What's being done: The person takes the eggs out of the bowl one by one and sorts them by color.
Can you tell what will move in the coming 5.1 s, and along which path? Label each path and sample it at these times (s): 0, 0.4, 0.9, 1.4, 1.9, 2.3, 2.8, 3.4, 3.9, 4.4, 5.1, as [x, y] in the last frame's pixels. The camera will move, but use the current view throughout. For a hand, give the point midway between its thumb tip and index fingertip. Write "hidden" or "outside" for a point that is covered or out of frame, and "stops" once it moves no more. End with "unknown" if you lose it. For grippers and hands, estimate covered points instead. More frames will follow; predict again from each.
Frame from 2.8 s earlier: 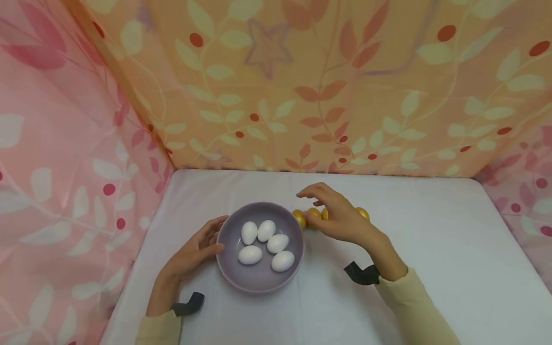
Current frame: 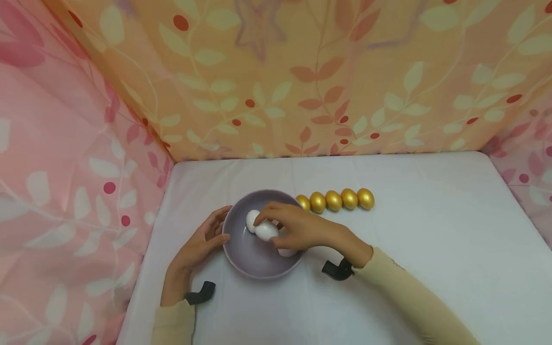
white egg: [267, 231] [288, 218] [313, 217] [321, 228] [318, 238] [319, 241] [317, 240] [314, 246] stops
right hand: [263, 236] [285, 222] [312, 219] [320, 229] [315, 238] [317, 241] [318, 239] [318, 231] [290, 222] [275, 235] [273, 241]

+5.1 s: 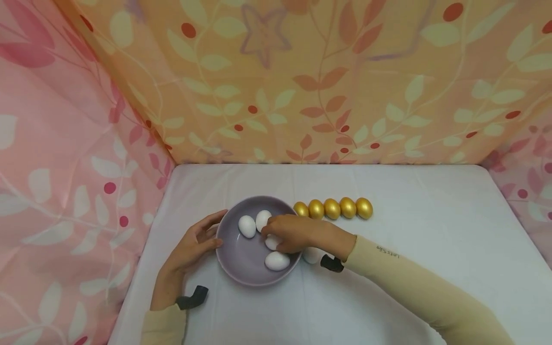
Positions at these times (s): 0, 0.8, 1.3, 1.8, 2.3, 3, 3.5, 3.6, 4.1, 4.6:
white egg: [274, 241] [276, 230] [287, 225] [314, 225] [328, 238] [329, 247] stops
right hand: [270, 246] [272, 237] [285, 227] [314, 227] [327, 237] [325, 248] [327, 245] [327, 242] [302, 227] [271, 225]

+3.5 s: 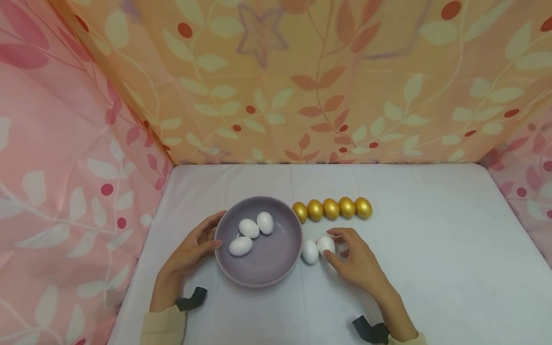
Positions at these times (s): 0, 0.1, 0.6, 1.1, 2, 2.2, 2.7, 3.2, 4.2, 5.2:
white egg: [265, 223] [265, 223] [265, 223] [265, 223] [258, 224] [256, 225] [256, 227] [254, 222] [291, 222] [339, 229]
right hand: [326, 245] [326, 242] [301, 228] [270, 225] [256, 228] [252, 230] [252, 232] [250, 227] [287, 223] [338, 230]

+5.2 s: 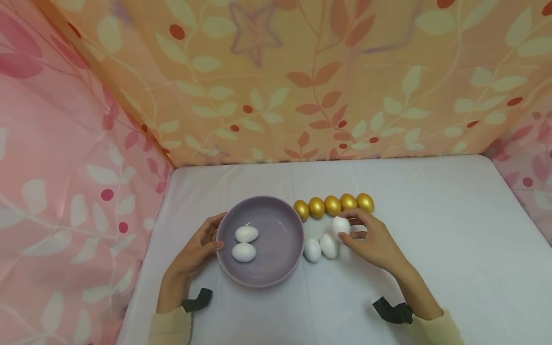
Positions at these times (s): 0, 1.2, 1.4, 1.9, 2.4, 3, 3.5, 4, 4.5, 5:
white egg: [341, 227] [345, 240] stops
right hand: [339, 228] [343, 239] [343, 237] [334, 220] [301, 216] [250, 229] [232, 237] [233, 244] [238, 246] [239, 243]

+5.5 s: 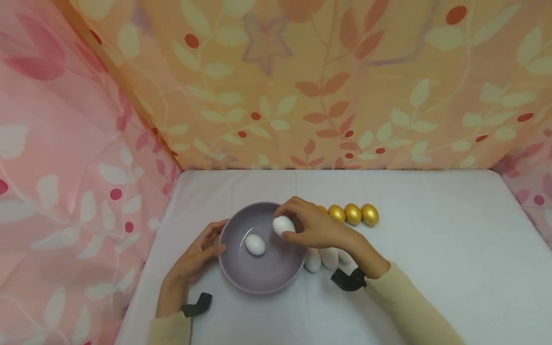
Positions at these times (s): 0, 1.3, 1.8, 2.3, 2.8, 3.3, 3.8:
white egg: [284, 226] [365, 247] stops
white egg: [254, 244] [254, 244] [257, 237] [280, 234] [375, 221] [388, 235] [386, 242]
right hand: [278, 228] [365, 235] [260, 229] [276, 229] [368, 220] [381, 233] [379, 241]

